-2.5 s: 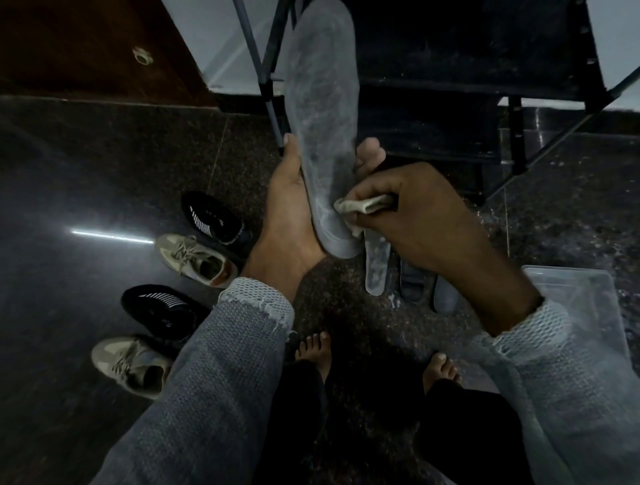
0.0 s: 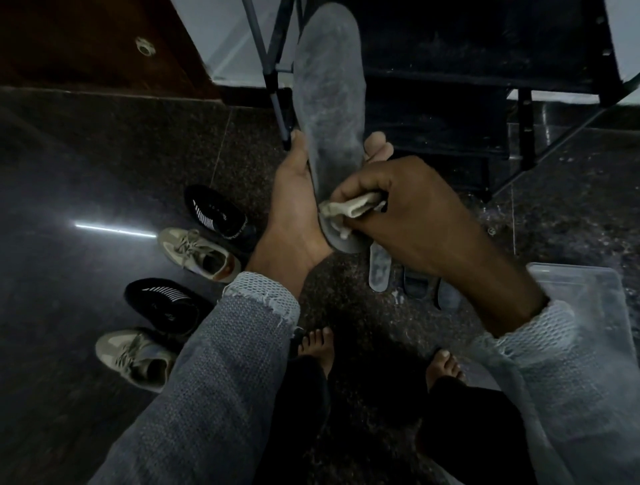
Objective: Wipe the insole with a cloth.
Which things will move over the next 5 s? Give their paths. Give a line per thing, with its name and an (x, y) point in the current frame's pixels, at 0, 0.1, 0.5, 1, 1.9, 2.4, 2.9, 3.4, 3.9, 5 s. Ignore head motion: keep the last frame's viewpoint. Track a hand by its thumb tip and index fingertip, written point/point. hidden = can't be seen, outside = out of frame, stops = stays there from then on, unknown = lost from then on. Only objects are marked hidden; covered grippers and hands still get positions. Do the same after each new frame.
plain light grey insole: hidden hidden hidden (322, 128) (333, 130) (357, 133) (375, 136) (376, 134) (384, 138) (392, 155)
small folded whitish cloth: (347, 209) (350, 231) (349, 229) (358, 209) (371, 195) (377, 174) (388, 167) (407, 144) (414, 152) (415, 165)
right hand: (330, 214)/(326, 213) (330, 240)/(326, 235) (329, 239)/(325, 235) (349, 212)/(338, 209) (368, 197)/(353, 192) (381, 180)/(360, 167) (390, 169)/(373, 157) (399, 147)/(396, 144) (404, 155)/(400, 151) (406, 169)/(405, 162)

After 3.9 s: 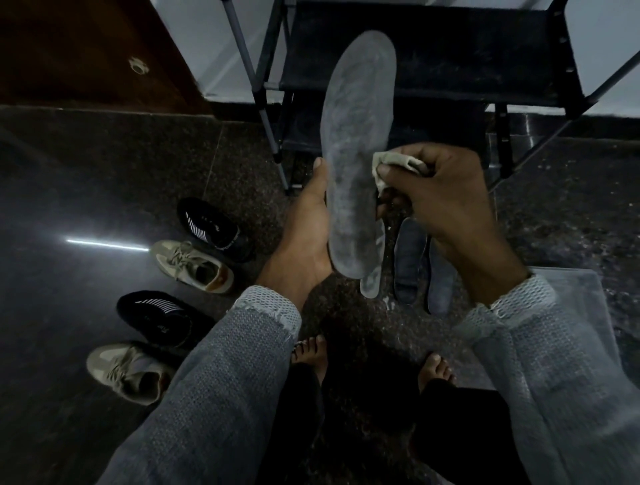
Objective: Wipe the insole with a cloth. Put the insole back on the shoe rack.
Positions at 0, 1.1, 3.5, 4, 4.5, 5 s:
plain light grey insole: (355, 153) (359, 168) (323, 248) stops
small folded whitish cloth: (391, 163) (393, 176) (340, 266) (344, 261) (377, 225) (529, 228)
left hand: (328, 158)/(367, 180) (333, 177)/(348, 183) (311, 256)/(316, 258) (306, 318)/(302, 311) (350, 219)/(353, 219) (473, 213)/(478, 215)
right hand: (382, 167)/(378, 163) (385, 179)/(383, 172) (338, 265)/(335, 262) (342, 265)/(341, 262) (374, 230)/(378, 227) (527, 235)/(531, 236)

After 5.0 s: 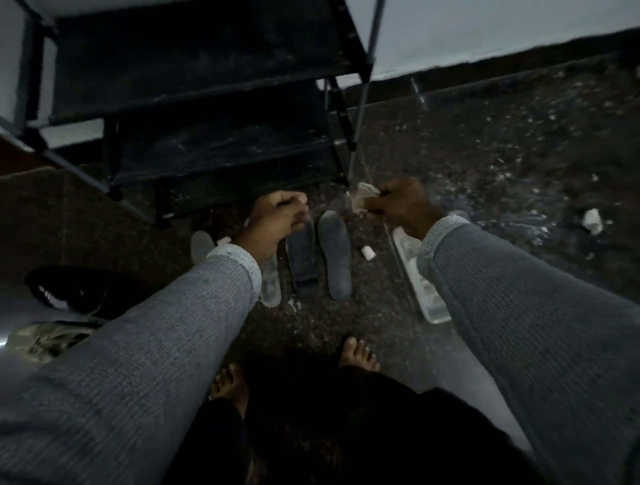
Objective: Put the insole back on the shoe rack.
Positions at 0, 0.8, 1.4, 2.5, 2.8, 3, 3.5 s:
small folded whitish cloth: (364, 196) (437, 273) (428, 277) stops
left hand: (304, 199)/(307, 199) (392, 256)/(395, 261) (378, 266)/(380, 271) (298, 271)/(295, 274) (297, 268)/(286, 269) (299, 266)/(291, 268) (301, 264)/(299, 261)
right hand: (361, 204)/(366, 203) (441, 277)/(441, 278) (434, 278)/(438, 275) (344, 266)/(348, 269) (344, 267)/(353, 266) (346, 268)/(352, 266) (345, 265)/(348, 265)

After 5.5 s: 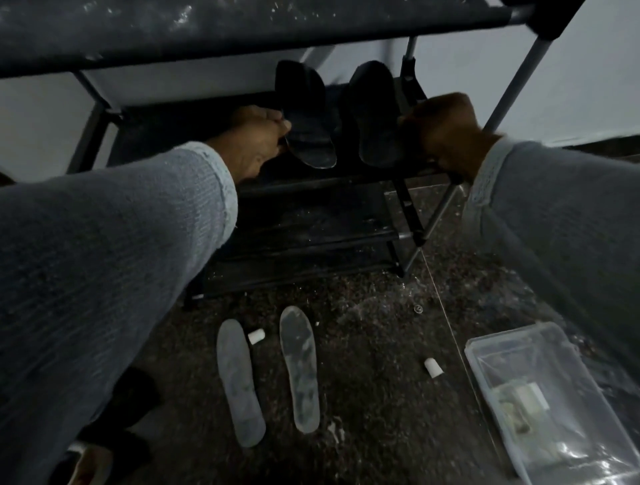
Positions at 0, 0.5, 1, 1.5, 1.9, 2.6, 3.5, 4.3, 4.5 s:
plain light grey insole: (239, 382) (239, 382) (239, 382) (239, 382) (239, 382) (239, 382) (249, 367) (232, 364) (204, 350)
blotchy grey insole: (301, 368) (301, 368) (301, 368) (301, 368) (301, 368) (301, 368) (300, 361) (290, 368) (276, 354)
black insole with pale edge: (305, 114) (318, 128) (318, 127) (319, 127) (311, 107) stops
left hand: (287, 124)/(285, 117) (301, 144)/(297, 138) (301, 146)/(298, 140) (306, 138)/(296, 141) (260, 170)/(253, 170) (225, 368)/(228, 376) outside outside (192, 386)/(192, 386)

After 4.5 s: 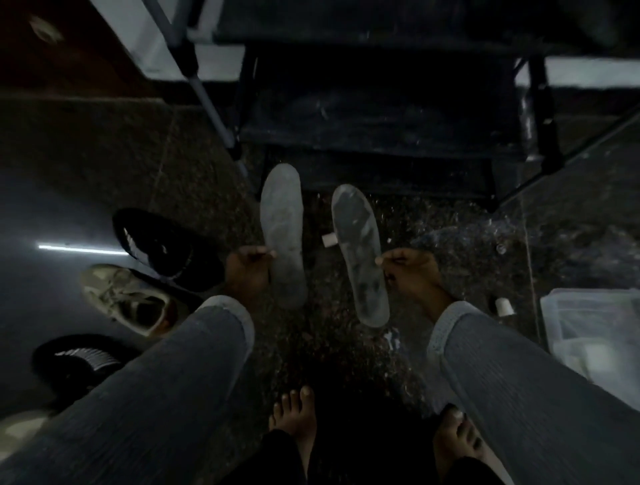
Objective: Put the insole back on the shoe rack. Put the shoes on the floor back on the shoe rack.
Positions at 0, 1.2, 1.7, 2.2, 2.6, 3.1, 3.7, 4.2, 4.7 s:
plain light grey insole: (284, 236) outside outside outside outside outside outside stops
blotchy grey insole: (361, 254) outside outside outside outside outside outside stops
left hand: (272, 265)/(270, 266) outside outside outside outside outside outside (73, 38)/(95, 67) outside
right hand: (374, 263)/(378, 263) outside outside outside outside outside outside outside outside

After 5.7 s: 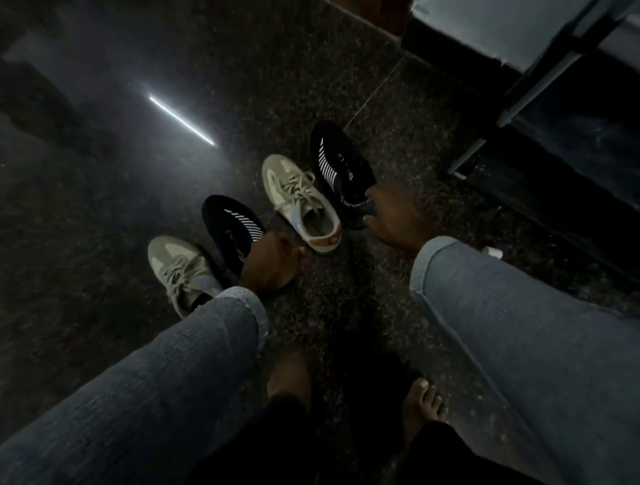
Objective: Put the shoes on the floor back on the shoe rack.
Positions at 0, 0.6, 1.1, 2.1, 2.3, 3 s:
black shoe with white stripes: (342, 172) (351, 190) (365, 229) (365, 232) (360, 228) (370, 245)
black shoe with white stripes: (238, 235) (240, 234) (241, 239) (240, 238) (239, 220) (325, 147)
left hand: (300, 247)/(293, 257) (296, 262)/(287, 263) (297, 272)/(285, 264) (269, 256)/(261, 244) (266, 323)/(262, 304) (328, 213)/(326, 195)
right hand: (366, 216)/(370, 195) (365, 232)/(366, 227) (372, 279)/(376, 269) (362, 280)/(368, 265) (351, 267)/(358, 248) (334, 199)/(332, 178)

